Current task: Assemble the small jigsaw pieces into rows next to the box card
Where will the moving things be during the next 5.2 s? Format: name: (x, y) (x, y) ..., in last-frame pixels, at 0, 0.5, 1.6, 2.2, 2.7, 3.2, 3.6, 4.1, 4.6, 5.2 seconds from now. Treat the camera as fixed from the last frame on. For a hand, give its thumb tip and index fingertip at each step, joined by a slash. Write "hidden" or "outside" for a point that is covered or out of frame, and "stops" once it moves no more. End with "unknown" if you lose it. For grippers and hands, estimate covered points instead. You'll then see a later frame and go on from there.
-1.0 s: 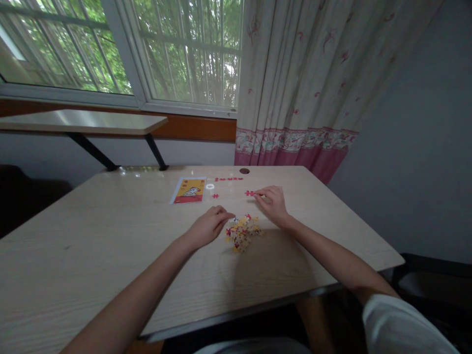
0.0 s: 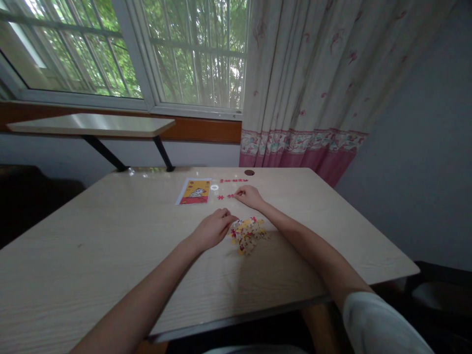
yellow jigsaw piece: hidden hidden (248, 220) (242, 222) (242, 214) (243, 211) (243, 213) (219, 202) (219, 204) hidden
left hand: (230, 224)/(238, 221) (230, 224)/(238, 222) (232, 224)/(240, 224) (238, 220)/(238, 223) (237, 216)/(237, 220) (237, 215)/(237, 213) (238, 216)/(239, 216) (212, 201)/(214, 203) (214, 208)/(218, 206) (219, 210)/(223, 209)
right hand: (235, 196)/(235, 196) (233, 198)/(229, 198) (248, 222)/(247, 221) (245, 221)/(244, 221) (248, 214)/(248, 213) (249, 213)/(249, 212) (248, 215)/(248, 214) (256, 206)/(255, 208) (256, 207)/(256, 208) (252, 214)/(247, 212)

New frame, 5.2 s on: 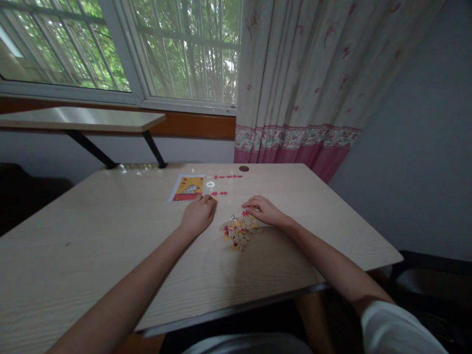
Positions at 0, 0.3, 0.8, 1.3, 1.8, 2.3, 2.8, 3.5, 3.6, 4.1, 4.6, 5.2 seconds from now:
red jigsaw piece: (245, 213) (245, 213) (245, 213) (240, 211) (237, 207) (238, 211) (254, 188) (249, 175) stops
left hand: (213, 206)/(217, 205) (215, 207)/(218, 205) (221, 209)/(225, 208) (235, 213)/(237, 215) (234, 210)/(234, 211) (235, 211)/(235, 213) (226, 212)/(229, 213) stops
right hand: (247, 210)/(242, 208) (246, 212)/(242, 209) (245, 213)/(244, 213) (241, 209)/(239, 205) (240, 212)/(240, 204) (240, 214)/(238, 208) (258, 192)/(257, 188) (249, 176)/(250, 175) (248, 175)/(249, 175) (249, 178)/(247, 177) (247, 176)/(246, 176) (248, 174)/(247, 174)

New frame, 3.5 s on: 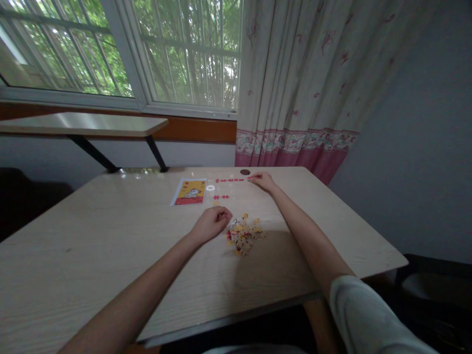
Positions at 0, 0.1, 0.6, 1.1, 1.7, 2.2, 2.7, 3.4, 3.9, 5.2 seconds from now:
yellow jigsaw piece with dark mark: (246, 215) (246, 215) (246, 215) (246, 215) (246, 215) (246, 215) (243, 216) (239, 213) (238, 209) (215, 187)
left hand: (227, 218)/(232, 220) (227, 219)/(232, 220) (227, 219)/(232, 220) (228, 220)/(232, 221) (228, 219)/(231, 220) (228, 219)/(232, 220) (231, 218)/(235, 219) (238, 214)/(236, 217) (234, 210)/(234, 211) (212, 186)/(213, 186)
right hand: (250, 180)/(251, 179) (249, 179)/(250, 178) (250, 182)/(248, 181) (248, 180)/(247, 180) (250, 177)/(248, 178) (248, 219)/(242, 215) (244, 215)/(242, 215) (242, 215)/(240, 211) (243, 211)/(242, 210) (250, 204)/(248, 205)

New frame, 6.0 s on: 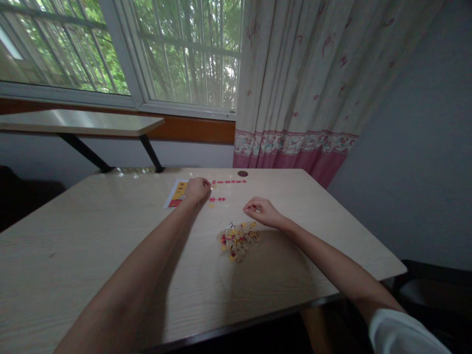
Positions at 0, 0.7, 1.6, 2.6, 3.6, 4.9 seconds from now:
yellow jigsaw piece: hidden (239, 223) (236, 216) (231, 185) (223, 186) (223, 188)
left hand: (209, 186)/(210, 186) (231, 221)/(233, 223) (232, 218)/(232, 221) (226, 220)/(229, 222) (227, 220)/(230, 222) (229, 232)/(232, 230)
right hand: (246, 211)/(244, 211) (239, 225)/(240, 222) (241, 216)/(240, 215) (233, 187)/(233, 186) (224, 187)/(224, 186) (240, 220)/(236, 220)

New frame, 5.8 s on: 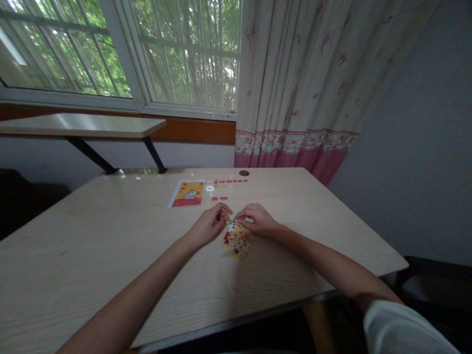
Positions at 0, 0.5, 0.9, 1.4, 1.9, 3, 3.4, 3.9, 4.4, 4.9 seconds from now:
yellow and white jigsaw piece: (232, 216) (242, 204) (239, 203) (225, 204) stops
red jigsaw piece: hidden hidden hidden hidden hidden (231, 219) (240, 204) (236, 198) (234, 198) (232, 199)
left hand: (226, 218)/(230, 213) (220, 220)/(220, 224) (217, 230)/(219, 228) (219, 237)/(221, 232) (221, 240)/(222, 232) (225, 220)/(226, 225) (224, 217)/(224, 221) (223, 221)/(222, 226) stops
right hand: (239, 221)/(236, 219) (248, 206)/(247, 205) (245, 203)/(245, 203) (228, 204)/(228, 204) (228, 203)/(228, 203) (235, 221)/(236, 219) (247, 206)/(245, 205) (240, 198)/(240, 198) (238, 198)/(238, 196) (235, 198)/(234, 197)

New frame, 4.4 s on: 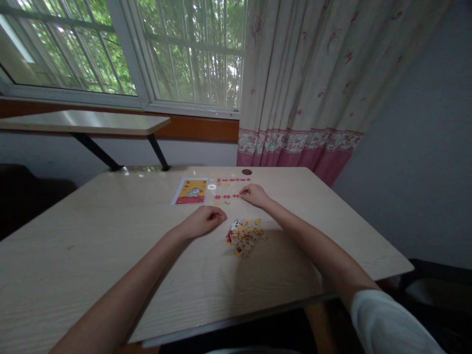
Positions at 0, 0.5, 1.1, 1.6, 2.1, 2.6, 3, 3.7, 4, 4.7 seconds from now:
small bunch of white and yellow jigsaw pieces: (235, 225) (235, 225) (235, 226) (236, 226) (235, 219) (236, 218) (236, 217) stops
left hand: (224, 220)/(224, 224) (225, 220)/(224, 226) (231, 230)/(231, 226) (236, 229)/(233, 232) (233, 219)/(237, 221) (235, 219)/(234, 217) (235, 217)/(235, 214) (234, 219)/(235, 215) (233, 217)/(232, 215) (233, 213)/(231, 210)
right hand: (241, 196)/(240, 195) (238, 196)/(237, 195) (241, 229)/(235, 223) (241, 227)/(241, 223) (239, 221)/(239, 219) (238, 220)/(240, 217) (238, 225)/(238, 218) (239, 218)/(238, 215) (238, 217)/(239, 213) (238, 210)/(240, 210)

